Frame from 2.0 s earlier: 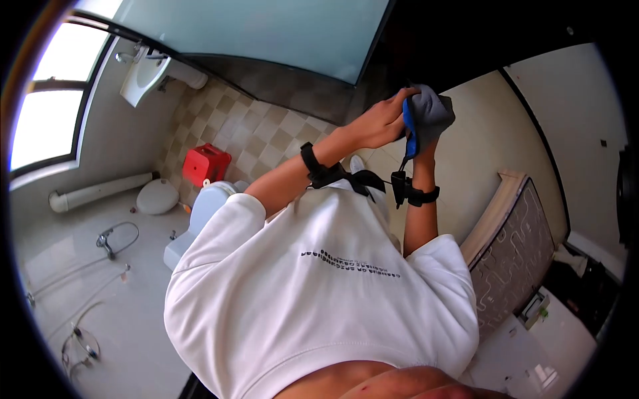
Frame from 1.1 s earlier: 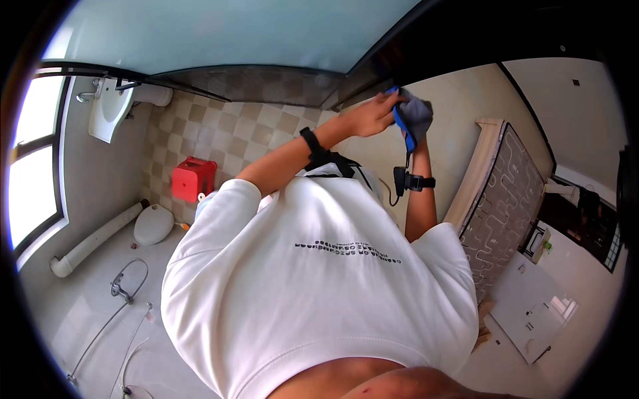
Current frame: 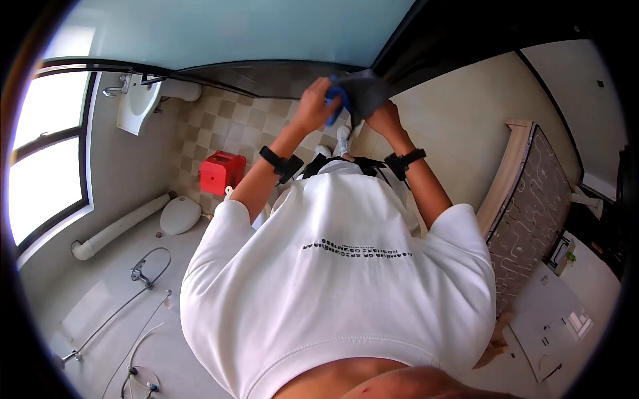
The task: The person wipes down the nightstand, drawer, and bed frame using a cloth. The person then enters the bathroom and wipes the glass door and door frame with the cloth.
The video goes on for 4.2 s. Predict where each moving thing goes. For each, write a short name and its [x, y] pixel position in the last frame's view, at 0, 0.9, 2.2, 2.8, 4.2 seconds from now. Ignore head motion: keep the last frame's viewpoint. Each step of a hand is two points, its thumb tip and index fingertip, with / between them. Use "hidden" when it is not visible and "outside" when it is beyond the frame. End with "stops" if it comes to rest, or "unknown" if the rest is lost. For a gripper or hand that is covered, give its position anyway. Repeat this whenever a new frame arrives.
grey and blue cloth: [357, 94] [376, 92] [356, 80] [327, 78] [212, 95]
frosted glass door with black frame: [265, 42] [265, 42] [269, 43] [260, 43] [242, 67]
left hand: [336, 96]/[330, 88] [373, 106]/[370, 94] [183, 70]/[183, 69] [164, 71]/[160, 70] [166, 86]/[164, 95]
right hand: [356, 105]/[356, 93] [384, 112]/[388, 97] [370, 81]/[374, 81] [302, 76]/[307, 68] [228, 77]/[243, 73]

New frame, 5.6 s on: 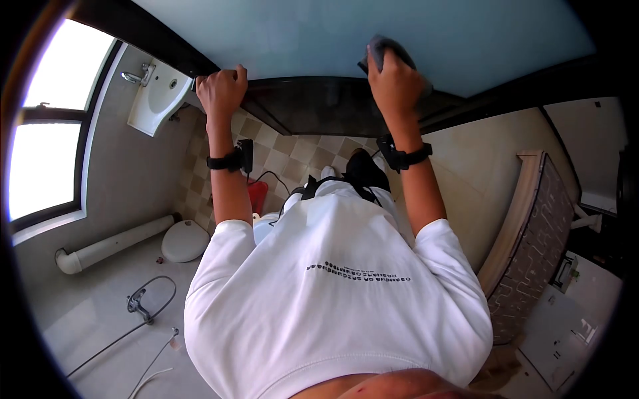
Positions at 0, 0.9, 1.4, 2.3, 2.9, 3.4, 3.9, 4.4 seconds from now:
grey and blue cloth: [391, 54] [373, 56] [340, 84] [351, 17] [248, 36] [218, 55] [237, 38] [236, 14]
frosted glass door with black frame: [344, 52] [339, 58] [312, 42] [310, 26] outside outside outside outside
left hand: [240, 63]/[232, 79] [241, 63]/[233, 79] [237, 64]/[229, 83] [238, 54]/[230, 71] [243, 65]/[234, 68] [244, 67]/[233, 51] [228, 49]/[204, 40] [237, 34]/[210, 23]
right hand: [370, 52]/[380, 56] [375, 25]/[384, 28] [345, 76]/[349, 67] [342, 23]/[347, 10] [242, 49]/[230, 40] [221, 69]/[208, 61] [236, 49]/[228, 39] [226, 26]/[223, 18]

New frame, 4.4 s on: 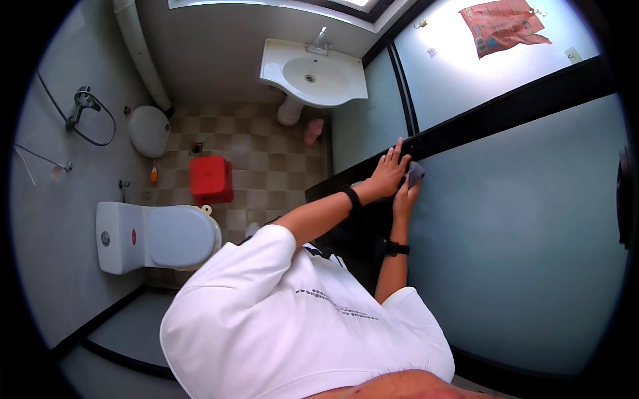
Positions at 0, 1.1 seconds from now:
grey and blue cloth: [413, 174] [386, 152]
frosted glass door with black frame: [484, 239] [468, 222]
left hand: [396, 177]/[404, 152] [372, 167]/[382, 152]
right hand: [403, 170]/[408, 161] [391, 155]/[398, 161]

